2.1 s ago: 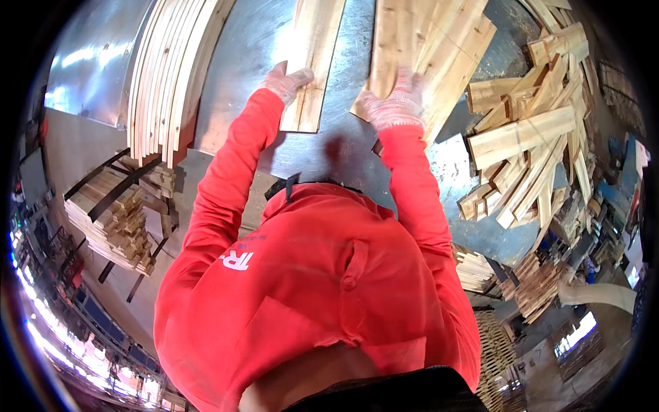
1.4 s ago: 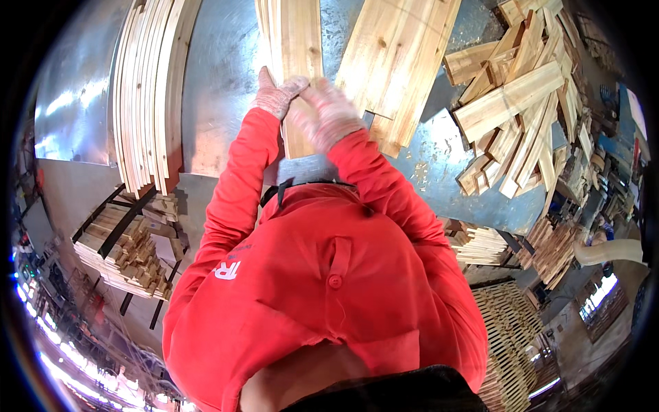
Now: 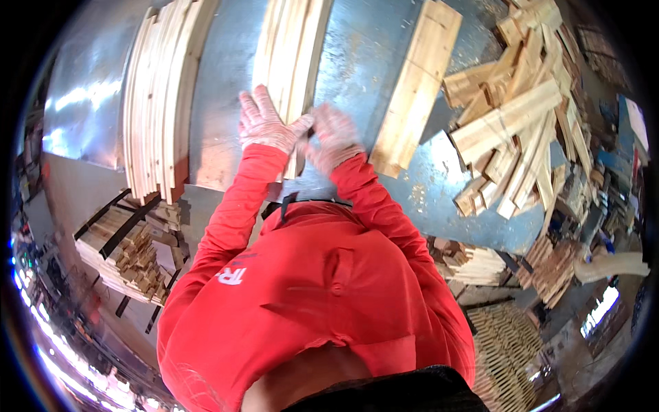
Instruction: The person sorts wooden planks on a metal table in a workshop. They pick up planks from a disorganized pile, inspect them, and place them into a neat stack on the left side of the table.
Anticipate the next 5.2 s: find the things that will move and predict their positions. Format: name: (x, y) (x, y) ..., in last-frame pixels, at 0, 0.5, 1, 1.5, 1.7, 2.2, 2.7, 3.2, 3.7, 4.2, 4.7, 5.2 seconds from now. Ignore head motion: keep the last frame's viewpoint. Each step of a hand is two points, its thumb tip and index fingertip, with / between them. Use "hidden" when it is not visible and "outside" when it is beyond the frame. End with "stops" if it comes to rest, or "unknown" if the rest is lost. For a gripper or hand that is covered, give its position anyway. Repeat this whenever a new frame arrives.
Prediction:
bundle of pale wooden planks: (288, 67) (294, 76) (305, 65) (319, 27) outside (293, 59) (223, 89) (226, 66) stops
bundle of pale wooden planks: hidden hidden hidden hidden hidden hidden hidden (513, 105) (521, 86) (569, 95) (493, 93) (353, 106)
left hand: (305, 119)/(256, 86) (311, 122)/(255, 92) (293, 105)/(249, 84) outside unknown
right hand: (297, 156)/(318, 108) (316, 124)/(339, 90) (311, 136)/(324, 106) outside outside (296, 97)/(315, 57) (252, 133)/(252, 101) (460, 117)/(501, 124) (553, 135)/(553, 125) (561, 108)/(559, 107) (507, 93)/(509, 88) (451, 35)/(466, 53)

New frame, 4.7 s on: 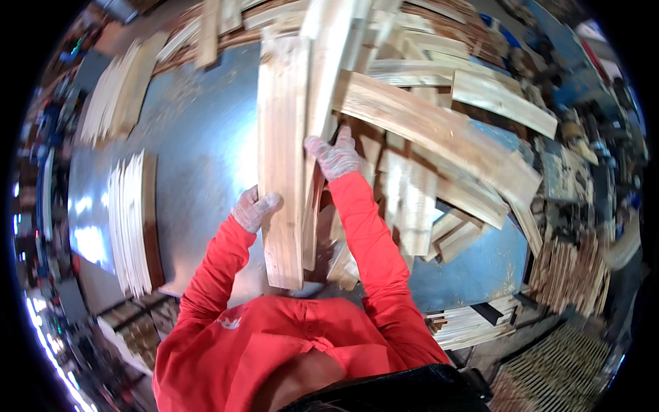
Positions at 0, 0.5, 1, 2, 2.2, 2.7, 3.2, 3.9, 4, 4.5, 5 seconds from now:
bundle of pale wooden planks: (286, 154) (180, 233) (159, 242) (153, 265) (150, 262) (159, 254) (168, 247) (162, 250) (165, 248) (150, 245) (141, 231)
left hand: (274, 196)/(279, 189) (215, 237)/(217, 233) (190, 207)/(202, 208) (189, 219)/(196, 214) (180, 216)/(194, 209) (192, 214)/(194, 206) (192, 216)/(195, 209) (194, 213)/(182, 212) (199, 213)/(185, 212) (203, 228)/(169, 211) (185, 215)/(174, 210)
right hand: (304, 142)/(342, 125) (254, 123)/(294, 123) (201, 190)/(215, 172) (234, 221)/(236, 203) (224, 241)/(227, 224) (267, 226)/(273, 202) (232, 220)/(234, 189) (263, 211)/(274, 172) (263, 210)/(274, 174) (203, 259)/(216, 241) (209, 240)/(223, 214)

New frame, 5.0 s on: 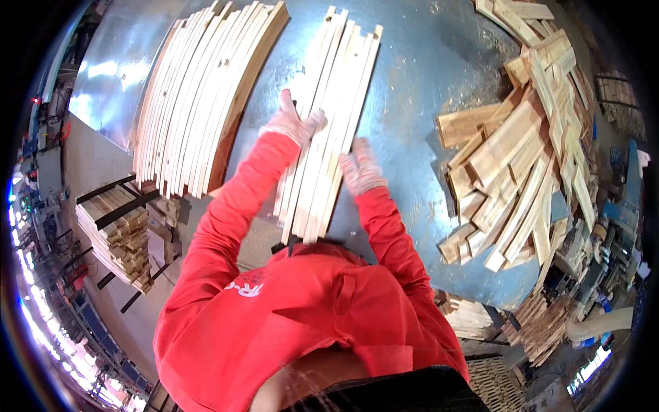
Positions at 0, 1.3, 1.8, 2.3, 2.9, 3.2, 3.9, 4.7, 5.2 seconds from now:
bundle of pale wooden planks: (327, 124) (278, 113) (225, 87) (185, 83) (183, 94) stops
bundle of knotty wooden planks: hidden hidden hidden (515, 144) (413, 129) (570, 100) (499, 129) (362, 135) (365, 125)
left hand: (322, 114)/(285, 96) (279, 169)/(255, 138) (246, 145)/(221, 121) (188, 131)/(168, 103) (403, 133)/(404, 126) (587, 89)/(585, 87) (476, 161)/(471, 140) (355, 144)/(342, 133) (350, 136)/(344, 128)
right hand: (335, 158)/(356, 134) (303, 127)/(324, 96) (229, 120)/(258, 86) (487, 149)/(516, 164) (566, 181)/(557, 176) (571, 165)/(563, 159) (520, 141)/(522, 132) (444, 149)/(460, 142) (398, 128)/(441, 121)

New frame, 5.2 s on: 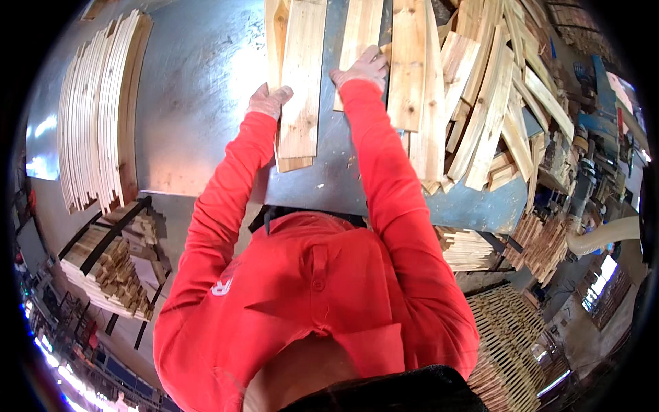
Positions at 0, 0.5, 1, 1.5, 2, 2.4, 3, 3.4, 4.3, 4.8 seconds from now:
bundle of knotty wooden planks: (299, 77) (297, 82) (317, 92) (311, 92) (308, 73) (277, 92) (209, 92) (128, 126) (130, 118) (130, 118)
orange-tinted wooden plank: hidden hidden hidden hidden hidden hidden hidden hidden (374, 123) (186, 100)
left hand: (286, 93)/(279, 88) (299, 98)/(280, 94) (322, 92)/(294, 85) (338, 106)/(291, 66) (335, 123)/(284, 87) (260, 132)/(280, 98) (186, 155)/(188, 165) (149, 183)/(118, 174) (335, 118)/(335, 86) (193, 133)/(169, 125)
right hand: (333, 70)/(375, 52) (375, 87)/(406, 58) (396, 135)/(427, 103) (380, 138)/(414, 124) (342, 86)/(333, 94) (327, 82)/(304, 84) (200, 132)/(221, 84) (267, 58)/(285, 31) (438, 141)/(432, 116) (484, 132)/(492, 129)

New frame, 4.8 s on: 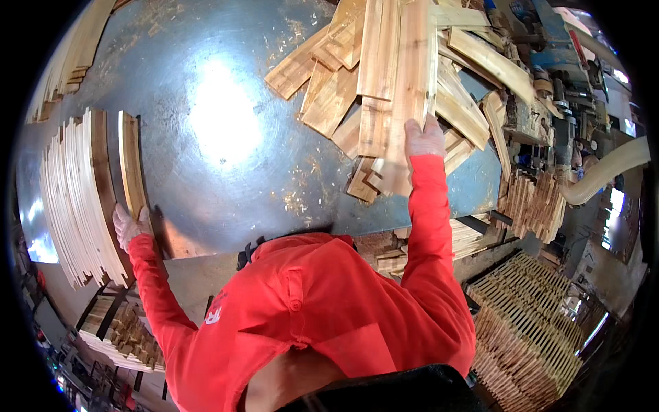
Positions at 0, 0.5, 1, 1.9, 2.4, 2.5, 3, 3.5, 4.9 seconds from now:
orange-tinted wooden plank: (131, 180) (154, 193) (154, 193) (154, 193) (154, 193) (154, 193) (154, 193) (154, 193) (160, 197)
bundle of light wooden planks: hidden (264, 111) (260, 122) (249, 125) (216, 129) (182, 145) (207, 117) (225, 149) (111, 196)
left hand: (145, 205)/(126, 203) (273, 129)/(270, 124) (274, 128)/(274, 131) (263, 141)/(265, 134) (232, 147)/(228, 140) (201, 164)/(190, 154) (224, 168)/(186, 154) (221, 182)/(205, 164) (134, 224)/(110, 213)
right hand: (409, 120)/(422, 114) (350, 73)/(386, 59) (366, 106)/(379, 83) (280, 81)/(282, 32) (299, 25)/(299, 4) (306, 10)/(299, 25) (281, 136)/(273, 135) (253, 164)/(244, 161) (178, 215)/(150, 210)

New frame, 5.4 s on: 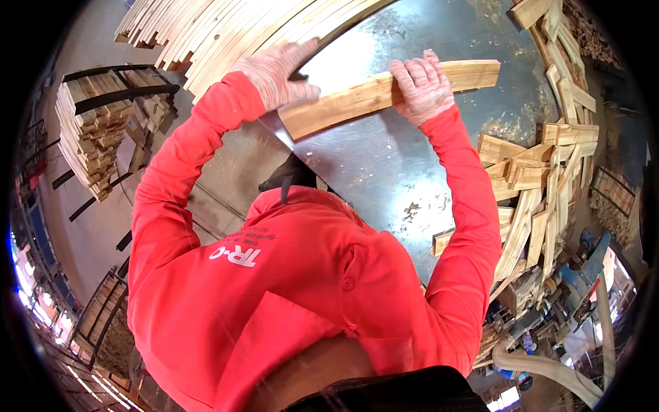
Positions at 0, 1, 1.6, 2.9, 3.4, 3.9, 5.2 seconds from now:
orange-tinted wooden plank: (391, 91) (444, 86) (467, 176) (54, 162) (75, 134) hidden hidden
left hand: (309, 87)/(307, 47) (389, 177)/(389, 147) (399, 222)/(413, 182) (75, 165)/(70, 163) (82, 137)/(84, 135) (89, 91)/(92, 79) (485, 165)/(482, 124)
right hand: (398, 86)/(393, 64) (447, 98)/(438, 85) (458, 165)/(479, 158) (115, 116)/(118, 97) (135, 120)/(145, 110) (424, 142)/(448, 135) (475, 164)/(471, 158)

